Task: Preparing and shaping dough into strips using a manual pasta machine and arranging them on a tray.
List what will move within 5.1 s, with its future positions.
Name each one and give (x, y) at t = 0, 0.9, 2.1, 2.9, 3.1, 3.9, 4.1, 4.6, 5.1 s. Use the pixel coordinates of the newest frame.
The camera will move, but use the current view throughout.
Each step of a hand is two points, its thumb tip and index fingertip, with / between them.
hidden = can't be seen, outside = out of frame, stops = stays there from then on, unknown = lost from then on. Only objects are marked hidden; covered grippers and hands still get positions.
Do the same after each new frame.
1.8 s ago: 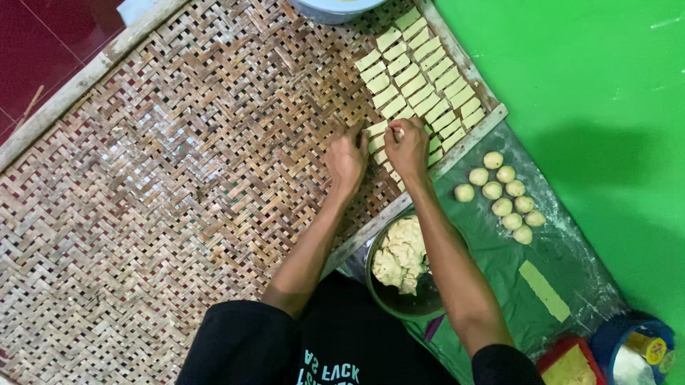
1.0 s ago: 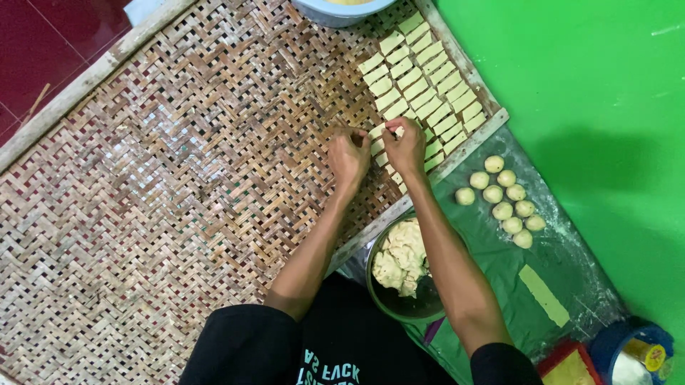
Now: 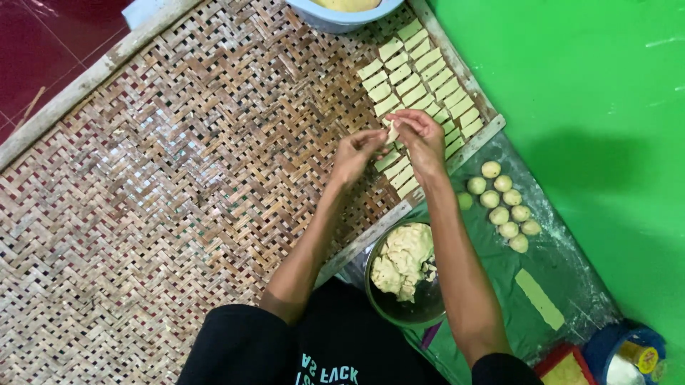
small rectangular dough strip: (392, 132) (375, 133) (392, 149) stops
small rectangular dough strip: (557, 321) (557, 321) (557, 321) (557, 321) (557, 321) (541, 325) (538, 326) (529, 328) (528, 327)
left hand: (386, 138)/(385, 132) (369, 140)/(363, 128) (353, 152)/(350, 141) (488, 325)/(496, 322) (483, 346)/(488, 342) (486, 358)/(479, 349) (482, 356)/(477, 348) stops
right hand: (394, 121)/(396, 107) (382, 129)/(384, 119) (453, 164)/(453, 158) (469, 325)/(476, 322) (495, 332)/(496, 329) (521, 322)/(520, 320) (520, 320)/(523, 320) (516, 316)/(518, 315) (515, 317)/(518, 316)

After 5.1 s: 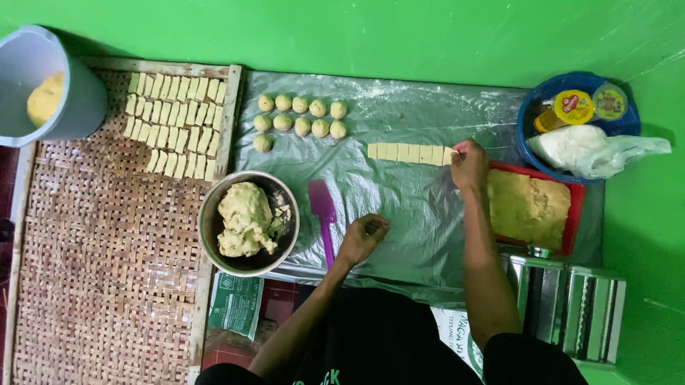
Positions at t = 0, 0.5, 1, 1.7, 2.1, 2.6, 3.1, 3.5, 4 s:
small rectangular dough strip: (457, 156) (407, 206) (289, 228) (147, 159) (151, 145) stops
small rectangular dough strip: (447, 156) (397, 194) (271, 226) (129, 168) (124, 153) (127, 153) (126, 158) (131, 148) (123, 141)
left hand: (385, 231)/(388, 226) (376, 212)/(376, 200) (283, 225)/(287, 222) (152, 163)/(142, 162) (146, 150)/(138, 152) (149, 153)/(140, 153) (135, 161)/(137, 157) (139, 146)/(141, 146) (128, 144)/(130, 141)
right hand: (454, 155)/(455, 151) (405, 195)/(410, 185) (287, 222)/(290, 209) (149, 156)/(142, 151) (163, 138)/(157, 135) (166, 136)/(160, 133) (160, 126)/(153, 125) (141, 138)/(137, 134) (128, 132)/(126, 128)

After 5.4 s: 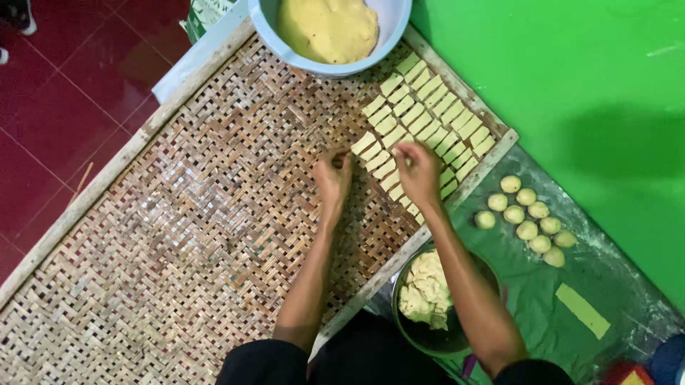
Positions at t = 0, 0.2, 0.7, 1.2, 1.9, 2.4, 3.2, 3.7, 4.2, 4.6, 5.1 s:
small rectangular dough strip: (601, 328) (601, 328) (601, 328) (601, 328) (601, 333) (600, 352) (507, 272) (388, 138) (362, 115) (357, 114) hidden
small rectangular dough strip: (563, 291) (563, 291) (563, 291) (563, 291) (549, 288) (539, 279) (464, 260) hidden hidden hidden (355, 132)
left hand: (349, 158)/(348, 153) (354, 188)/(352, 183) (485, 281)/(486, 277) (568, 338)/(569, 333) (550, 290)/(549, 283) (542, 282)/(535, 278) (467, 251)/(464, 253) (379, 153)/(376, 152) (359, 128)/(355, 132) (352, 124)/(348, 126) (362, 139)/(347, 112)
right hand: (397, 152)/(394, 146) (460, 213)/(459, 205) (537, 327)/(544, 319) (578, 323)/(587, 319) (579, 321)/(583, 320) (585, 346)/(588, 345) (498, 264)/(497, 253) (395, 143)/(395, 133) (369, 112)/(368, 108) (366, 111)/(366, 109) (357, 131)/(352, 119)

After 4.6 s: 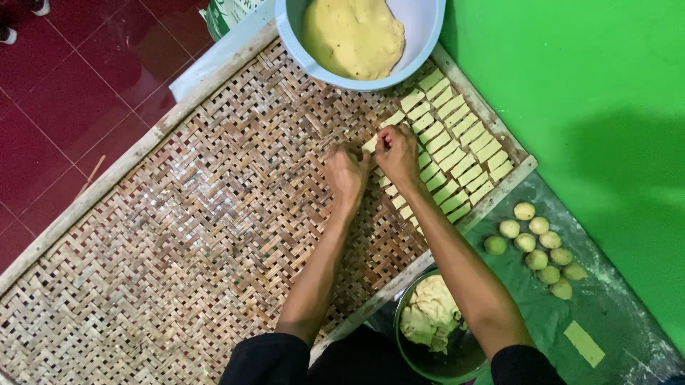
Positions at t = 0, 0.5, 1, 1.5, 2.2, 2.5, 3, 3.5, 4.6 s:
small rectangular dough strip: hidden (367, 163) (370, 142) (367, 142) (373, 143) stops
small rectangular dough strip: (595, 357) (595, 357) (595, 357) (595, 357) (595, 357) (595, 357) (595, 357) (577, 357) (599, 384)
small rectangular dough strip: (572, 329) (572, 329) (572, 329) (572, 329) (572, 329) (572, 329) (572, 329) (571, 343) (560, 355)
left hand: (366, 153)/(362, 154) (374, 171)/(362, 144) (364, 149)/(362, 144) (361, 149)/(360, 146) (372, 259)/(375, 253) (465, 329)/(468, 325) (557, 375)/(564, 373) (567, 353)/(580, 343) (565, 355)/(562, 344)
right hand: (380, 141)/(380, 139) (369, 162)/(366, 150) (375, 139)/(374, 135) (371, 138)/(372, 134) (501, 268)/(501, 262) (543, 359)/(543, 352) (568, 358)/(574, 356) (568, 347)/(574, 345) (593, 368)/(594, 363)

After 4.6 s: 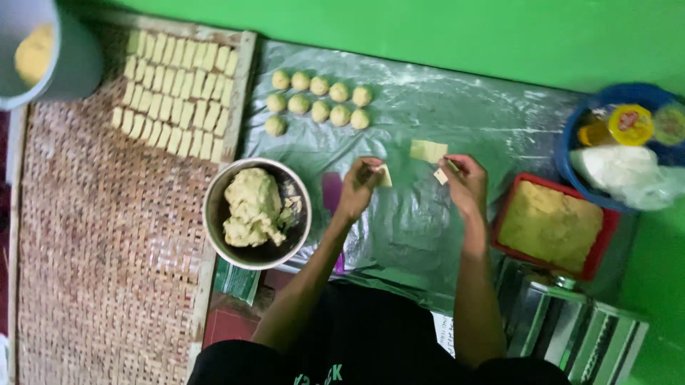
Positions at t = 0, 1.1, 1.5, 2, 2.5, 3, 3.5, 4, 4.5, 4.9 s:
small rectangular dough strip: (441, 175) (177, 173) (207, 169) (203, 172) (191, 175) stops
small rectangular dough strip: (384, 175) hidden hidden hidden (164, 184) (192, 172) (196, 166) (192, 167) (180, 171) (180, 171)
left hand: (383, 171)/(379, 164) (188, 184)/(191, 183) (218, 180)/(222, 182) (208, 185)/(211, 185) (172, 184)/(172, 173) (200, 176)/(199, 175) (205, 174)/(205, 173) (199, 177)/(199, 176) (181, 191)/(178, 185) (262, 187)/(262, 179)
right hand: (440, 163)/(445, 158) (194, 164)/(188, 159) (215, 161)/(210, 159) (215, 165)/(211, 163) (198, 166)/(196, 160) (205, 170)/(205, 167) (211, 162)/(208, 158) (207, 162)/(203, 160) (264, 153)/(259, 146) (410, 169)/(411, 162)

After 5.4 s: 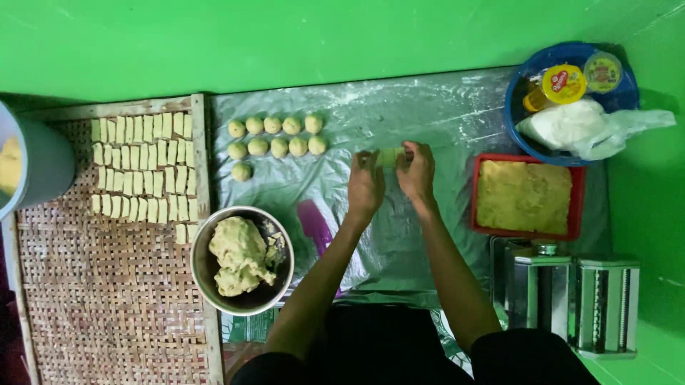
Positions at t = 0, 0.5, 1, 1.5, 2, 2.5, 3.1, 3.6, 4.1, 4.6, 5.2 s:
small rectangular dough strip: (400, 156) (408, 155) (405, 155) (397, 160) (338, 229) (190, 296) (114, 266) (136, 248) (129, 252) (137, 249) (149, 241)
pair of small dough strips: (383, 157) (388, 156) (384, 162) (369, 199) (330, 251) (233, 297) (149, 289) (155, 287) (166, 284) stops
left hand: (380, 167)/(380, 151) (380, 152)/(379, 152) (381, 161)/(376, 159) (365, 193)/(360, 186) (328, 232)/(335, 227) (243, 279)/(245, 273) (156, 282)/(168, 277) (162, 280)/(173, 274) (173, 277)/(182, 273) stops
right hand: (400, 157)/(403, 145) (401, 157)/(405, 148) (394, 160)/(396, 146) (400, 157)/(400, 154) (363, 214)/(362, 209) (239, 273)/(237, 267) (158, 238)/(153, 233) (170, 220)/(167, 215) (168, 226)/(163, 221) (175, 222)/(170, 219) (186, 213)/(179, 213)

